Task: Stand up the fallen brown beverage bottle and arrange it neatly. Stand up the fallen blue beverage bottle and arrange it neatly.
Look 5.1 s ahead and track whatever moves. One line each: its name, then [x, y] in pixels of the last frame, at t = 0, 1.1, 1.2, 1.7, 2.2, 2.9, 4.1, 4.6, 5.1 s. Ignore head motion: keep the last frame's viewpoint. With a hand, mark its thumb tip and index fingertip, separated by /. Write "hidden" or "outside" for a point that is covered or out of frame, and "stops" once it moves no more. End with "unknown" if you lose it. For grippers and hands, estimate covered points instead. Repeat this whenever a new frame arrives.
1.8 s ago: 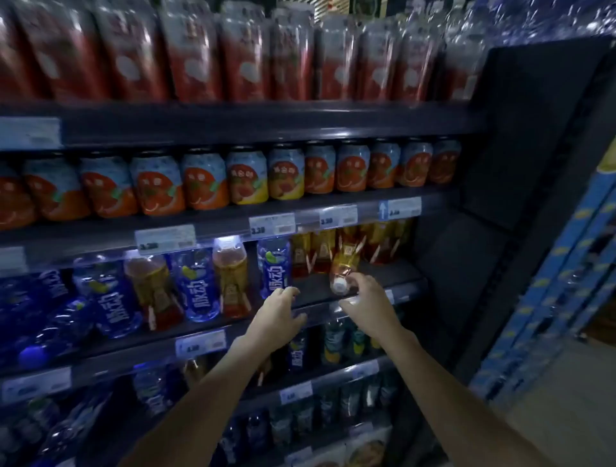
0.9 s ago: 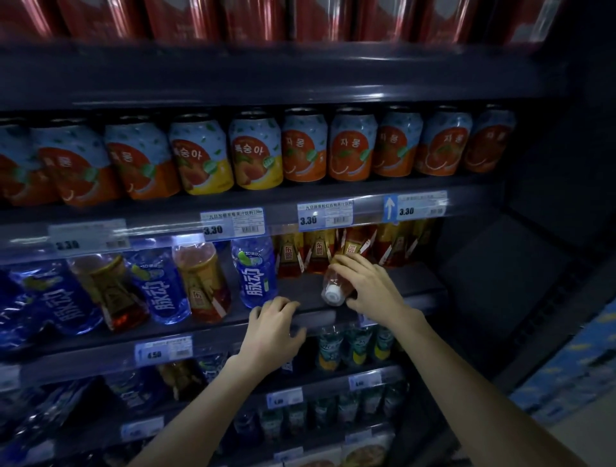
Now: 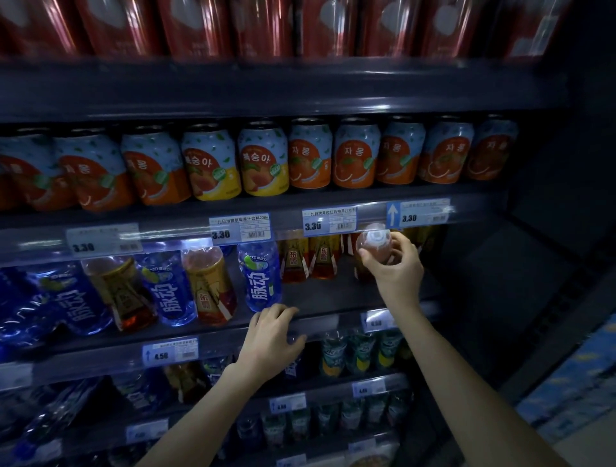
brown beverage bottle: [373, 250] [365, 251] [364, 251] [362, 251] [362, 248] [362, 257] [362, 257] hidden hidden
left hand: [305, 331]/[297, 304] [304, 334]/[297, 305] [304, 334]/[297, 305] [303, 334]/[297, 305] [306, 331]/[297, 305] [302, 323]/[291, 295] [25, 369]/[14, 341] outside [4, 357]/outside
right hand: [360, 251]/[382, 236] [350, 264]/[382, 254] [349, 265]/[381, 255] [348, 269]/[377, 257] [350, 263]/[375, 253] [347, 272]/[373, 263] [76, 351]/[119, 324] [49, 378]/[92, 343] [59, 384]/[96, 340]

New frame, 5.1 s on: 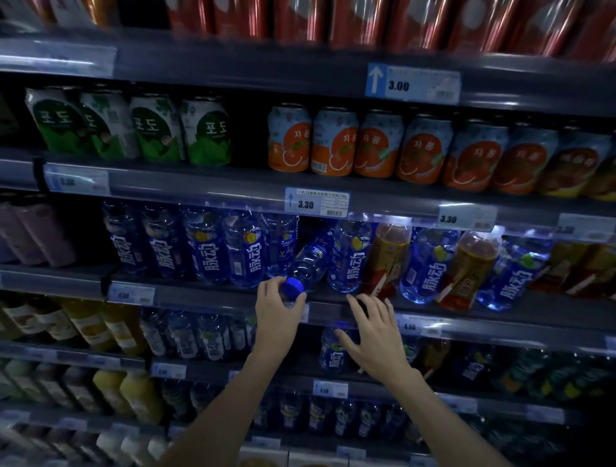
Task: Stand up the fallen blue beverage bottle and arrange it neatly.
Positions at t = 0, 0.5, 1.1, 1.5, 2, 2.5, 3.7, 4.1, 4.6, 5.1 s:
large blue beverage bottle: [309, 265] [300, 264] [296, 255] [292, 252] [292, 252] [305, 248] [311, 252] [320, 246] stops
left hand: [304, 293]/[288, 279] [287, 286]/[274, 267] [285, 241]/[265, 226] [304, 253]/[264, 231] [305, 248]/[273, 229] [322, 255]/[291, 234] [317, 283]/[291, 261] [303, 328]/[286, 305] [266, 375]/[243, 361] [261, 374]/[245, 366]
right hand: [337, 327]/[351, 297] [340, 329]/[351, 297] [340, 330]/[350, 298] [341, 333]/[351, 298] [342, 333]/[350, 297] [340, 334]/[351, 296] [342, 333]/[351, 297] [338, 337]/[351, 303] [292, 389]/[305, 360] [284, 390]/[301, 365]

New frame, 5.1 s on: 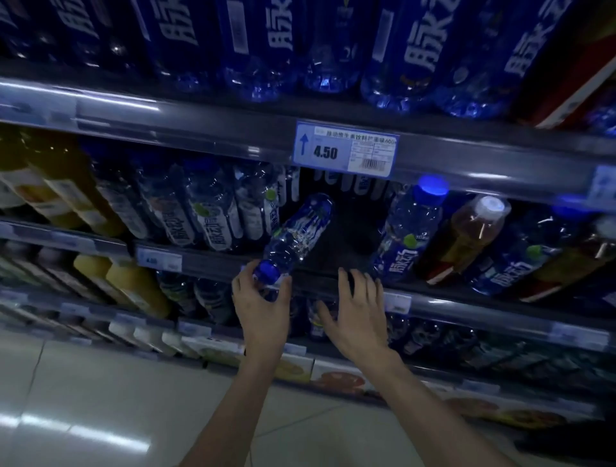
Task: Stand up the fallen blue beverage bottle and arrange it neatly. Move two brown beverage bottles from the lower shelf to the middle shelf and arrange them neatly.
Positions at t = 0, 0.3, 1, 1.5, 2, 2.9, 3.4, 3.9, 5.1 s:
small blue beverage bottle: [295, 238] [297, 237] [298, 218] [318, 214] [315, 208] [330, 213] [334, 212] [344, 219] [355, 234]
left hand: [286, 274]/[262, 262] [281, 270]/[261, 261] [304, 207]/[278, 185] [329, 182]/[307, 175] [333, 231]/[289, 208] [324, 238]/[303, 220] [351, 238]/[309, 220] [359, 248]/[325, 214] [358, 271]/[323, 245]
right hand: [319, 299]/[343, 268] [323, 297]/[343, 269] [323, 304]/[344, 268] [325, 308]/[343, 267] [321, 310]/[344, 267] [324, 310]/[342, 266] [324, 310]/[344, 266] [342, 317]/[356, 273] [401, 320]/[426, 280]

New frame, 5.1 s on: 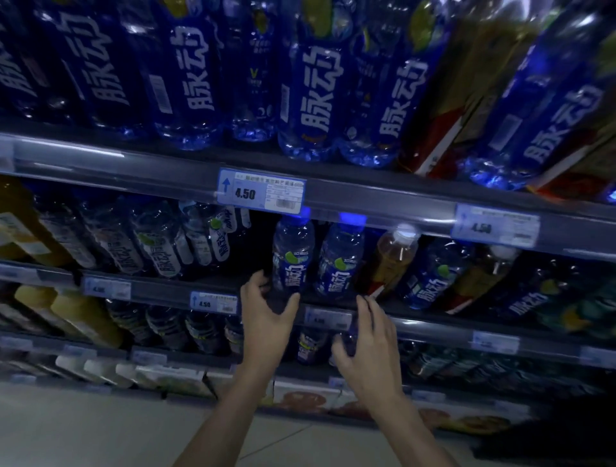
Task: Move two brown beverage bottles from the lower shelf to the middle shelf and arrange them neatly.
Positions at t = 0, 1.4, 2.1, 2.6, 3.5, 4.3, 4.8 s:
brown beverage bottle: [391, 262] [386, 264] [439, 305] [613, 238] outside outside outside
brown beverage bottle: [478, 279] [477, 278] [543, 318] outside outside outside outside
left hand: [297, 292]/[267, 270] [405, 279]/[371, 258] [464, 340]/[423, 301] outside/[584, 238] outside outside outside
right hand: [338, 336]/[360, 298] [453, 290]/[474, 282] [507, 346]/[553, 318] outside outside outside outside

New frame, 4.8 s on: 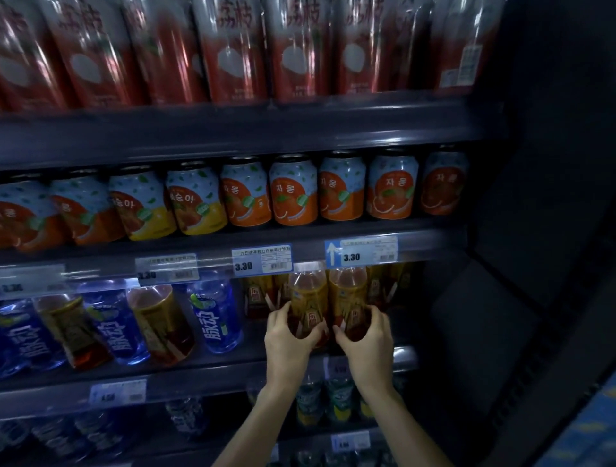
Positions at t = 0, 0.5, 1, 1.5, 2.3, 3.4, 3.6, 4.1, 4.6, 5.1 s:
brown beverage bottle: [309, 299] [362, 295] [363, 296] stops
brown beverage bottle: [349, 297] [400, 291] [402, 291] [407, 296] stops
brown beverage bottle: [72, 330] [72, 330] [72, 330] [72, 330] [72, 330] [78, 319] [66, 324] [76, 321] [65, 331] [136, 340]
brown beverage bottle: [162, 324] [162, 324] [162, 324] [162, 324] [162, 324] [164, 312] [164, 313] [163, 314] [154, 325] [220, 335]
left hand: [323, 322]/[289, 299] [377, 319]/[345, 296] [377, 318]/[344, 294] [323, 335]/[296, 314] [58, 363]/[35, 350] [97, 335]/[66, 330] [87, 346]/[60, 337] [98, 337]/[65, 332] [86, 362]/[51, 340] [161, 376]/[123, 348]
right hand: [334, 325]/[365, 305] [382, 318]/[419, 305] [387, 323]/[423, 311] [362, 344]/[393, 330] [124, 358]/[163, 337] [143, 335]/[186, 315] [143, 337]/[187, 314] [143, 335]/[186, 314] [129, 351]/[170, 327] [196, 357]/[231, 338]

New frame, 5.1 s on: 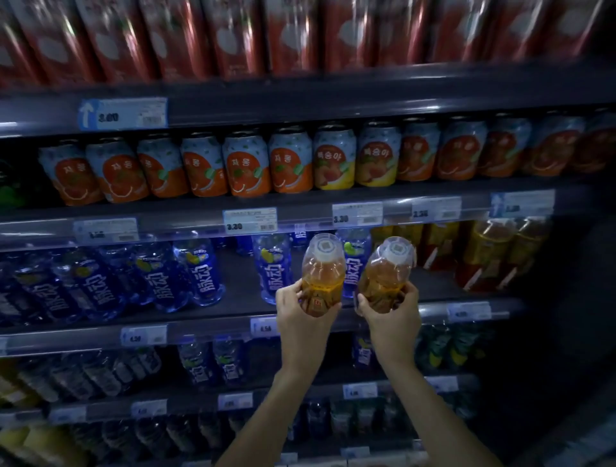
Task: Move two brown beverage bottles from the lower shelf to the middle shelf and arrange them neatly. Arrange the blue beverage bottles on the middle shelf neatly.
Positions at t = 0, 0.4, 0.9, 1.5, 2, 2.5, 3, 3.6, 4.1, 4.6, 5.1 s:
brown beverage bottle: [322, 274] [396, 267] [398, 255] [399, 256] [408, 255] [411, 254] [413, 259] stops
brown beverage bottle: [386, 274] [452, 259] [440, 251] [439, 254] [446, 252] [448, 252] [449, 258] [449, 258] [449, 258] hidden hidden
left hand: [340, 305]/[309, 281] [411, 296]/[384, 273] [418, 270]/[381, 257] [416, 269]/[383, 258] [425, 269]/[392, 258] [429, 272]/[395, 259] [417, 274]/[380, 258] [337, 294]/[313, 282] [200, 295]/[180, 286] [176, 280]/[143, 273] [178, 282]/[147, 277]
right hand: [358, 294]/[391, 278] [423, 276]/[456, 264] [423, 268]/[452, 252] [424, 268]/[454, 255] [430, 267]/[461, 256] [431, 270]/[462, 261] [433, 283]/[456, 273] [365, 290]/[384, 278] [230, 293]/[252, 277] [192, 281]/[223, 260] [194, 284]/[220, 264]

